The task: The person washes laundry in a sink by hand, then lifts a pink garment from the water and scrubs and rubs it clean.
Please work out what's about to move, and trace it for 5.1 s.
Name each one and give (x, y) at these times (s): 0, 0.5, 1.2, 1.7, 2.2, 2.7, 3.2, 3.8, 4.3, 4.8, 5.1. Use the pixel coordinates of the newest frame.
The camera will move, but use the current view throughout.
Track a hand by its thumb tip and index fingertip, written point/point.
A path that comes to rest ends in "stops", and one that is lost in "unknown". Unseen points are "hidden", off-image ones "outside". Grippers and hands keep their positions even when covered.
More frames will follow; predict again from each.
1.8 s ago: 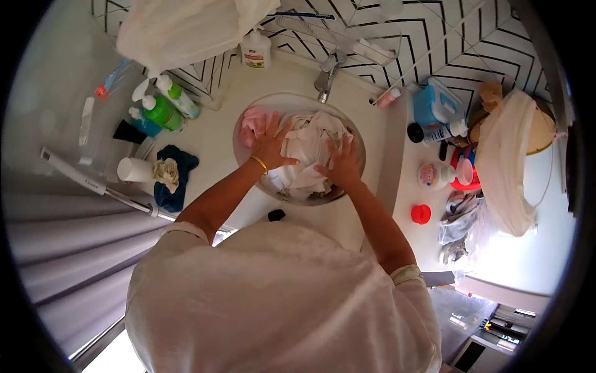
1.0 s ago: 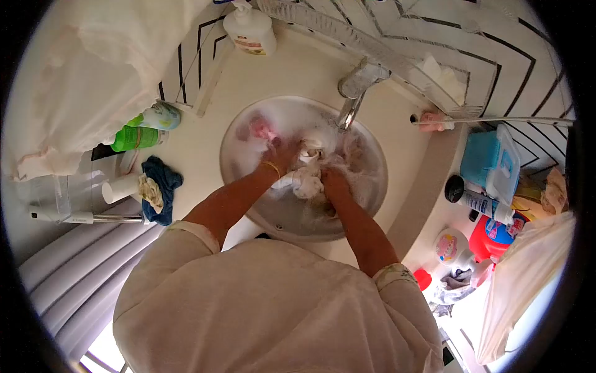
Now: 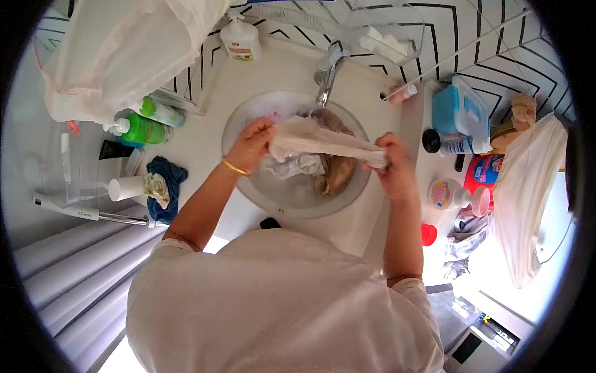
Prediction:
pink cartoon-print garment: (272, 118) (272, 118) (272, 118) (269, 155) (299, 142) hidden hidden (273, 174) (299, 208) (312, 210) (330, 214)
cream-white garment: (321, 142) (303, 162) (301, 159) (329, 168) (316, 165) (307, 171) (294, 179) (302, 172) (312, 175) (320, 178) (324, 180)
left hand: (272, 127)/(274, 129) (289, 166)/(290, 133) (286, 156)/(281, 143) (268, 148)/(266, 138) (298, 164)/(308, 140) (294, 158)/(294, 146) (305, 163)/(302, 155) (284, 152)/(284, 143) (290, 180)/(287, 161) (242, 172)/(240, 160) (256, 171)/(246, 174)
right hand: (387, 146)/(379, 147) (328, 165)/(335, 145) (313, 162)/(316, 156) (357, 169)/(352, 163) (323, 168)/(329, 145) (315, 153)/(328, 146) (316, 196)/(324, 180) (330, 179)/(335, 166) (306, 219)/(312, 193) (352, 211)/(351, 185) (377, 185)/(375, 178)

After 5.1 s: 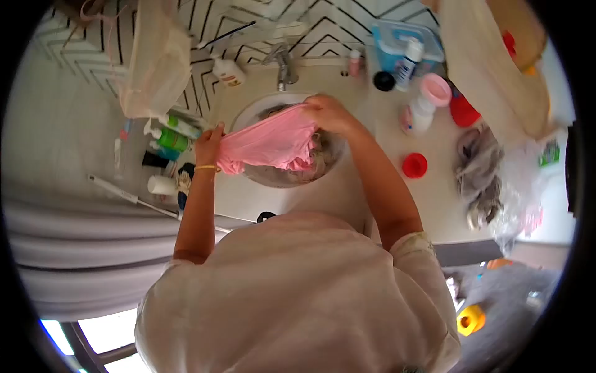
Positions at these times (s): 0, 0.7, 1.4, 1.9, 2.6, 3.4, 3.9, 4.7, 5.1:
pink cartoon-print garment: (272, 142) (287, 142) (302, 156) (272, 129) (284, 141) (270, 107) (270, 115) (270, 131) (256, 126)
left hand: (219, 123)/(221, 134) (270, 154)/(262, 136) (288, 145)/(286, 146) (258, 119)/(278, 116) (278, 155)/(266, 138) (258, 120)/(259, 113) (216, 105)/(221, 106) (231, 107)/(241, 104) (197, 106)/(206, 95)
right hand: (304, 110)/(308, 111) (291, 140)/(297, 119) (299, 132)/(304, 131) (247, 142)/(253, 140) (295, 152)/(288, 130) (249, 81)/(243, 77) (302, 95)/(300, 91) (282, 144)/(285, 138) (284, 162)/(288, 157)

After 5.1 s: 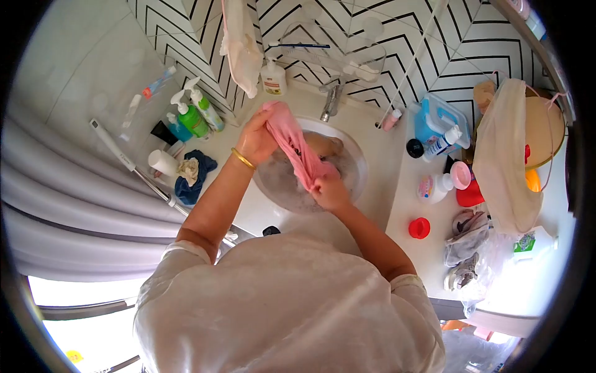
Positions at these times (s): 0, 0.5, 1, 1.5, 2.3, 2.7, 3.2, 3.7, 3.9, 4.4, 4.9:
pink cartoon-print garment: (297, 146) (303, 143) (317, 156) (312, 169) (319, 161) (316, 161) (323, 164) (309, 155) (318, 148) (332, 161) (329, 158)
left hand: (271, 109)/(282, 102) (274, 106)/(290, 98) (285, 143)/(276, 130) (311, 147)/(319, 146) (297, 134)/(303, 142) (295, 126)/(316, 133) (321, 157)/(331, 153) (295, 136)/(300, 137) (286, 137)/(287, 138) (320, 170)/(315, 171) (305, 143)/(311, 142)
right hand: (309, 190)/(313, 186) (320, 155)/(321, 144) (341, 129)/(333, 127) (328, 163)/(329, 151) (355, 151)/(351, 150) (354, 155)/(354, 150) (309, 183)/(309, 181) (332, 161)/(331, 156) (363, 133)/(359, 129) (340, 129)/(337, 133) (369, 135)/(364, 137)

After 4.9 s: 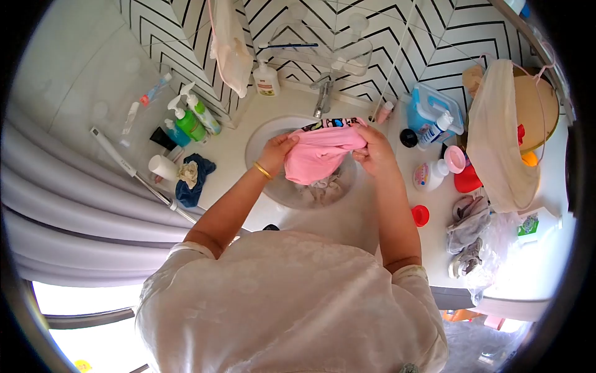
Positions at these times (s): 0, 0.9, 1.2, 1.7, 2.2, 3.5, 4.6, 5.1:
pink cartoon-print garment: (321, 150) (321, 149) (310, 141) (306, 146) (299, 161) (309, 117) (306, 156) (305, 156)
left hand: (298, 137)/(303, 136) (310, 141)/(314, 139) (305, 116)/(310, 108) (270, 116)/(273, 106) (279, 142)/(283, 135) (278, 94)/(285, 84) (296, 137)/(313, 135) (291, 134)/(313, 133)
right hand: (359, 125)/(354, 127) (330, 139)/(336, 123) (324, 158)/(326, 137) (339, 144)/(342, 139) (313, 163)/(313, 154) (344, 93)/(345, 88) (330, 158)/(331, 160) (317, 161)/(315, 163)

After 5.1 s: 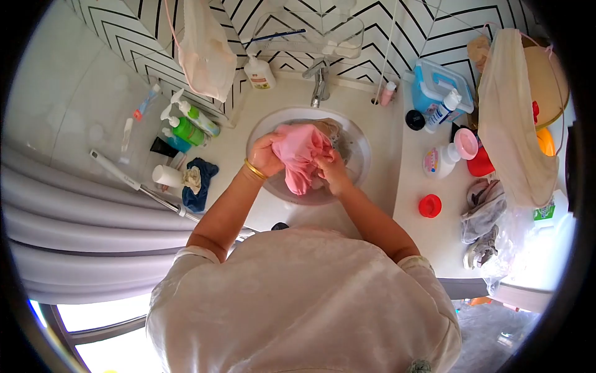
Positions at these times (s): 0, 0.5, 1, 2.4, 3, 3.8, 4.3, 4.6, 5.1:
pink cartoon-print garment: (301, 154) (308, 159) (315, 172) (313, 171) (327, 134) (304, 157) (294, 148) (308, 160) (316, 160)
left hand: (280, 134)/(305, 129) (274, 142)/(288, 141) (301, 163)/(322, 169) (308, 162)/(324, 156) (304, 199)/(310, 183) (293, 142)/(311, 139) (267, 130)/(297, 127) (285, 149)/(314, 147) (298, 154)/(319, 145)
right hand: (316, 156)/(315, 157) (345, 134)/(344, 136) (332, 137)/(330, 137) (324, 155)/(319, 164) (357, 59)/(354, 63) (327, 160)/(331, 160) (312, 156)/(310, 152) (297, 168)/(296, 156) (315, 148)/(309, 141)

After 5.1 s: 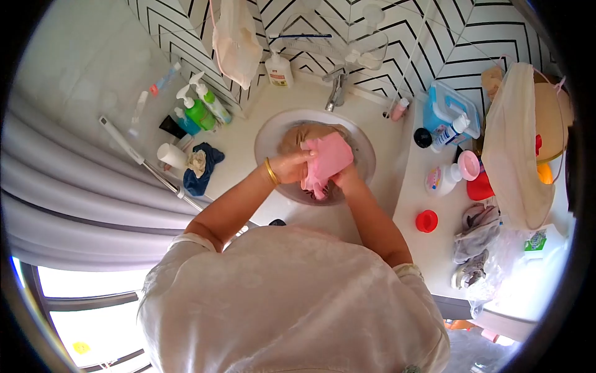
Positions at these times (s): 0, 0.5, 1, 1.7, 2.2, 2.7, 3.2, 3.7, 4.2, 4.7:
pink cartoon-print garment: (326, 160) (320, 139) (315, 153) (327, 143) (334, 135) (328, 141) (318, 135) (318, 151) (300, 137) (304, 126)
left hand: (312, 150)/(331, 145) (273, 108)/(292, 107) (295, 106)/(317, 115) (301, 156)/(302, 144) (294, 116)/(295, 115) (284, 102)/(290, 101) (283, 95)/(287, 93) (286, 137)/(284, 127) (300, 116)/(301, 110) (295, 165)/(297, 148)
right hand: (326, 149)/(320, 141) (387, 127)/(388, 120) (355, 134)/(365, 117) (360, 102)/(364, 104) (385, 65)/(388, 74) (377, 94)/(383, 89) (377, 110)/(374, 101) (355, 110)/(352, 104) (309, 128)/(305, 112) (307, 107)/(305, 101)

